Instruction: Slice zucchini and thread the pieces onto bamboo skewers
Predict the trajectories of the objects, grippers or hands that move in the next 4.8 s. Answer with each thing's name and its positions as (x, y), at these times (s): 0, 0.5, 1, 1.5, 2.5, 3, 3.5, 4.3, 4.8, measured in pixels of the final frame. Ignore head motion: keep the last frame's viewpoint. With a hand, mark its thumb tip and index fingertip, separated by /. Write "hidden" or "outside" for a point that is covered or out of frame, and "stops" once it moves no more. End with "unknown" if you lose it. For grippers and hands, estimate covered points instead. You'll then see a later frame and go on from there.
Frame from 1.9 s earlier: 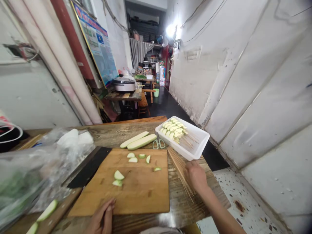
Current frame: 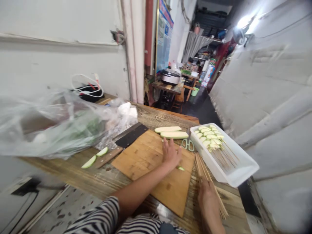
dark cleaver with wooden handle: (127, 139) (127, 139) (140, 139) (159, 138) (256, 209) (245, 201) (202, 184) (192, 176) (180, 158)
green zucchini half: (175, 135) (175, 135) (175, 135) (175, 135) (178, 135) (155, 159) (146, 168) (147, 171) (147, 171)
left hand: (181, 147)/(173, 138) (121, 156)/(123, 148) unknown
right hand: (205, 185)/(201, 177) (205, 178)/(203, 179) (198, 184)/(195, 185) (150, 187)/(161, 159) (236, 217)/(228, 230) (228, 217)/(221, 229) (204, 214)/(201, 227) (204, 192)/(203, 197) (197, 188)/(193, 180)

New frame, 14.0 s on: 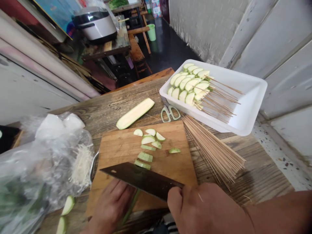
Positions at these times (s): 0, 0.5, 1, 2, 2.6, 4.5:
dark cleaver with wooden handle: hidden hidden (144, 178) (134, 193) (136, 189) (134, 193)
green zucchini half: (132, 201) (131, 205) (132, 203) (126, 214) (128, 209) (128, 214)
left hand: (130, 190)/(135, 189) (127, 194)/(132, 195) (131, 191)/(138, 184) (125, 200)/(127, 204) (126, 197)/(131, 201) (130, 200)/(131, 202)

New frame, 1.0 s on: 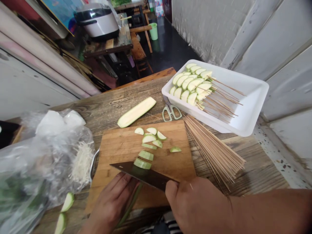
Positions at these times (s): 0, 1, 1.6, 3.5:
dark cleaver with wooden handle: (145, 176) (136, 190) (138, 187) (136, 190)
green zucchini half: (133, 200) (127, 211) (129, 206) (129, 211)
left hand: (132, 189)/(139, 181) (126, 197)/(128, 201) (128, 194)/(132, 198) (132, 197)/(132, 199)
right hand: (175, 200)/(177, 201) (177, 207)/(182, 221) (175, 203)/(180, 216) (174, 209)/(179, 222)

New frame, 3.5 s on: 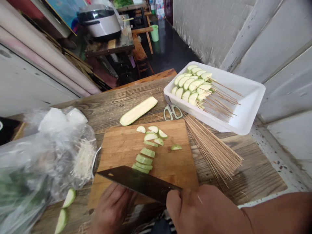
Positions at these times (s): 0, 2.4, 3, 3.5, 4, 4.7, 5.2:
dark cleaver with wooden handle: (140, 183) (137, 193) (139, 187) (137, 188) (136, 185) (144, 178) (142, 178)
green zucchini half: (132, 205) hidden hidden hidden hidden (121, 210) (121, 210)
left hand: (134, 192)/(135, 194) (129, 199)/(129, 204) (127, 198)/(134, 192) (128, 197)/(133, 194) (128, 198)/(135, 190) (93, 202)/(121, 184) (125, 160)/(122, 159)
right hand: (176, 200)/(181, 212) (173, 210)/(178, 223) (166, 213)/(170, 212) (167, 216)/(173, 221) (168, 217)/(171, 210) (173, 197)/(171, 194) (179, 201)/(174, 197)

